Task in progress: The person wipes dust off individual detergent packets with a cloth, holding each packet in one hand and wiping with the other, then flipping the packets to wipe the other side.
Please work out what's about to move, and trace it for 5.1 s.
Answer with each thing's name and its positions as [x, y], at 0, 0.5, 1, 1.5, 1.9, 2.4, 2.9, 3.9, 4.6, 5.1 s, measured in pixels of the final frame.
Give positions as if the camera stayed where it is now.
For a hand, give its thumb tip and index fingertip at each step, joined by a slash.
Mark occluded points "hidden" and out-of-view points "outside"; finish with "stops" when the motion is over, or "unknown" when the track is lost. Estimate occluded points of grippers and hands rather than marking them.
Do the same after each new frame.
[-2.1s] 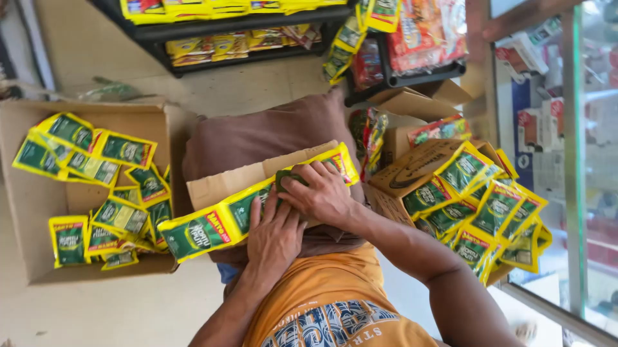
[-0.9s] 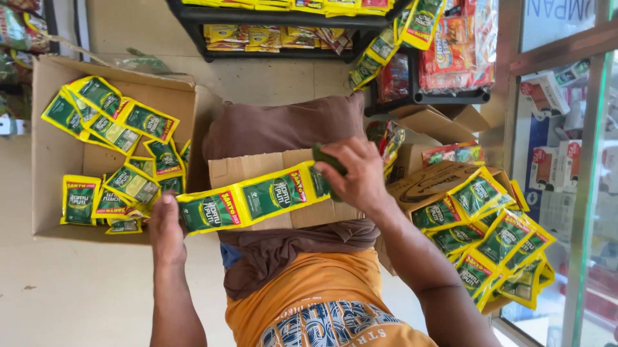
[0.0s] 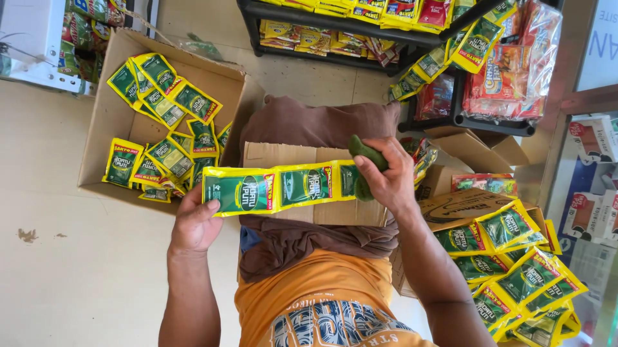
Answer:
strip of green and yellow sachets: [303, 186] [307, 182] [304, 177] [302, 173] [301, 176] [307, 175] [303, 176] [308, 181] [312, 182] [316, 179]
dark green cloth: [366, 164] [313, 179] [287, 195] [279, 187] [288, 168] [299, 144] [285, 170] [280, 175] [278, 165] [315, 177]
left hand: [213, 204]/[223, 179] [222, 161]/[238, 147] [214, 164]/[242, 137] [208, 166]/[242, 135] [208, 163]/[242, 136] [214, 162]/[236, 137] [200, 168]/[245, 134] [251, 162]/[257, 147] [258, 167]/[266, 152] [241, 157]/[262, 145]
right hand: [356, 158]/[365, 142] [305, 177]/[309, 161] [282, 210]/[278, 190] [270, 200]/[270, 184] [273, 191]/[272, 178] [291, 148]/[295, 137] [281, 182]/[279, 160] [272, 169]/[272, 154] [267, 158]/[266, 143] [307, 179]/[310, 166]

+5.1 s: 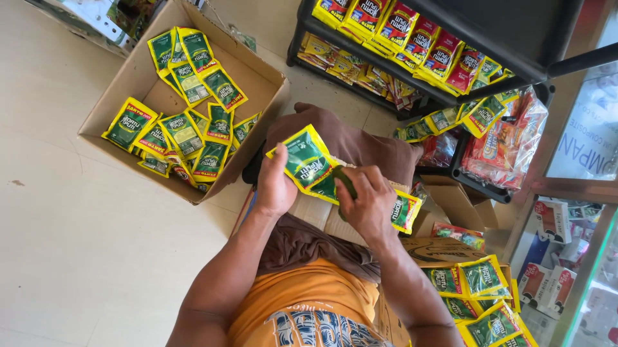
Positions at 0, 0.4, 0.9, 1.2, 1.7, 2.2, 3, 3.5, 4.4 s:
strip of green and yellow sachets: [343, 185] [339, 181] [336, 176] [331, 174] [332, 177] [332, 177] [300, 183] [298, 184] [319, 197]
dark green cloth: [345, 182] [308, 179] [300, 171] [339, 182] [363, 204] [351, 206] [330, 185] [402, 202] [373, 199]
left hand: [280, 146]/[301, 141] [263, 139]/[296, 117] [287, 147]/[286, 118] [267, 137]/[272, 119] [261, 137]/[267, 122] [260, 136]/[266, 122] [221, 153]/[231, 138] [214, 155]/[229, 141] [247, 173]/[252, 163]
right hand: [336, 182]/[343, 171] [299, 181]/[306, 168] [290, 177]/[297, 161] [329, 184]/[335, 174] [360, 198]/[361, 190] [349, 209]/[350, 198] [323, 196]/[330, 178] [391, 198]/[400, 188] [363, 206]/[369, 171]

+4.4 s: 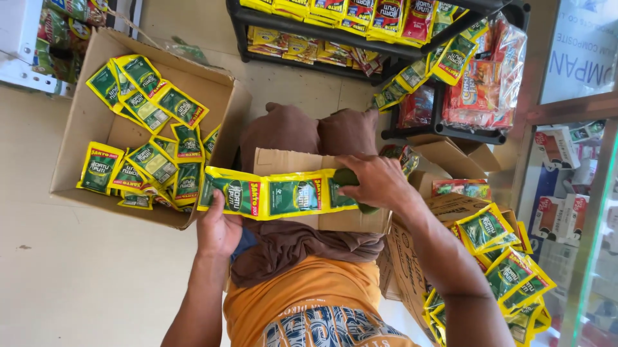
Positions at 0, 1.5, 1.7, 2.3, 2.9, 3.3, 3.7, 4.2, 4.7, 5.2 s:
strip of green and yellow sachets: [295, 195] [318, 178] [321, 181] [322, 181] [316, 181] [320, 184] [319, 182] [322, 181] [322, 185] [330, 188]
dark green cloth: [349, 183] [232, 167] [276, 163] [399, 154] [284, 164] [420, 163] [297, 171] [296, 170] [311, 194] [252, 160]
left hand: [216, 191]/[219, 178] [230, 177]/[235, 178] [232, 175]/[240, 181] [233, 175]/[240, 182] [228, 176]/[238, 181] [230, 180]/[238, 183] [218, 174]/[235, 163] [229, 167]/[243, 143] [207, 167]/[243, 141] [206, 169]/[263, 142]
right hand: [340, 193]/[338, 156] [220, 203]/[221, 174] [273, 185]/[273, 161] [393, 168]/[401, 156] [288, 184]/[286, 166] [418, 168]/[425, 158] [298, 184]/[301, 166] [295, 185]/[296, 168] [310, 198]/[308, 178] [250, 183]/[251, 158]

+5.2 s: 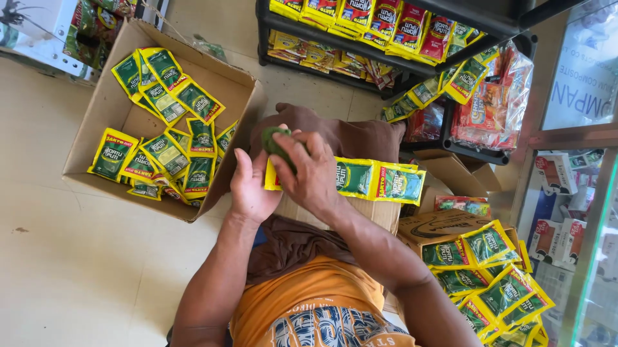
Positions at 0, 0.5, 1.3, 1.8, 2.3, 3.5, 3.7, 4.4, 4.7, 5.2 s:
strip of green and yellow sachets: [347, 178] [345, 176] [348, 176] [341, 176] [338, 175] [326, 177] [327, 178] [349, 176] [349, 183] [348, 182]
dark green cloth: [276, 144] [263, 171] [273, 174] [279, 159] [334, 165] [291, 163] [330, 158] [432, 162] [403, 166] [388, 168]
left hand: [232, 148]/[285, 129] [220, 153]/[281, 130] [224, 157]/[281, 131] [264, 162]/[268, 137] [256, 160]/[252, 144] [242, 167]/[239, 148] [243, 167]/[239, 148] [298, 166]/[294, 146] [373, 209]/[379, 153] [369, 209]/[374, 161]
right hand: [272, 166]/[277, 141] [263, 188]/[261, 165] [272, 198]/[272, 176] [280, 175]/[282, 154] [329, 175]/[335, 151] [287, 182]/[290, 158] [323, 172]/[329, 154] [429, 164]/[443, 155] [399, 164]/[409, 152] [378, 178]/[382, 166]

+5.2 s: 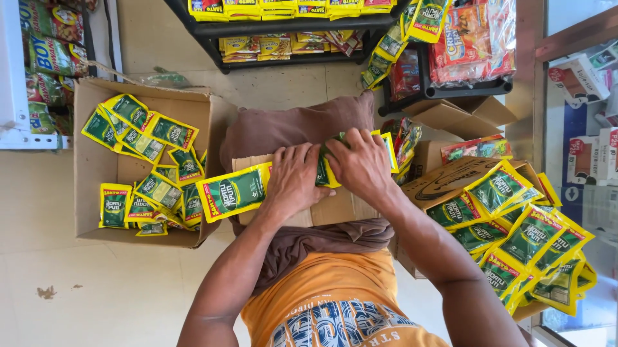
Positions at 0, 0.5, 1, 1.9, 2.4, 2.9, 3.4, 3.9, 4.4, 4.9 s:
strip of green and yellow sachets: [299, 174] [295, 176] [294, 177] [295, 178] [293, 178] [293, 179] stops
dark green cloth: [335, 148] [332, 147] [404, 163] [402, 161] [382, 155] [379, 146] [362, 150] [343, 147] [396, 144] [381, 138]
left hand: [331, 194]/[319, 145] [329, 194]/[316, 145] [341, 194]/[324, 137] [363, 185]/[358, 140] [362, 197]/[363, 150] [365, 185]/[356, 139] [363, 186]/[354, 134] [321, 187]/[300, 148] [319, 186]/[299, 153] [309, 187]/[286, 151]
right hand: [327, 162]/[328, 148] [324, 157]/[326, 145] [396, 160]/[401, 143] [398, 157]/[405, 142] [382, 158]/[385, 142] [375, 150]/[379, 137] [362, 157]/[366, 141] [337, 164]/[339, 149] [393, 145]/[401, 133] [373, 140]/[381, 130]

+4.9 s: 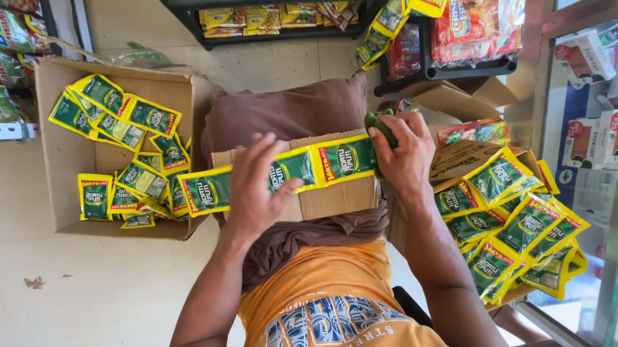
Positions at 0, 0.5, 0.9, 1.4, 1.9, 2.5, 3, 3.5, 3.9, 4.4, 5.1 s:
strip of green and yellow sachets: [283, 173] [286, 173] [285, 170] [285, 172] [280, 172] [277, 172] [275, 171] [274, 170] [278, 171] [289, 165] [270, 163]
dark green cloth: [380, 128] [357, 144] [341, 141] [258, 183] [247, 196] [175, 157] [160, 131] [219, 145] [179, 149] [176, 138] [271, 127]
left hand: [302, 180]/[278, 142] [186, 182]/[188, 173] [176, 168]/[187, 164] [185, 173]/[186, 167] [161, 183]/[174, 163] [143, 189]/[163, 143] [146, 183]/[169, 132] [138, 175]/[168, 123] [142, 187]/[184, 125] [158, 185]/[198, 133] [180, 165]/[163, 139]
right hand: [371, 130]/[379, 119] [351, 155]/[358, 135] [333, 153]/[339, 136] [263, 205]/[255, 192] [249, 210]/[240, 192] [195, 202]/[177, 162] [182, 165]/[162, 125] [243, 162]/[224, 141] [184, 163]/[170, 136] [182, 146]/[169, 123] [264, 133]/[262, 108]

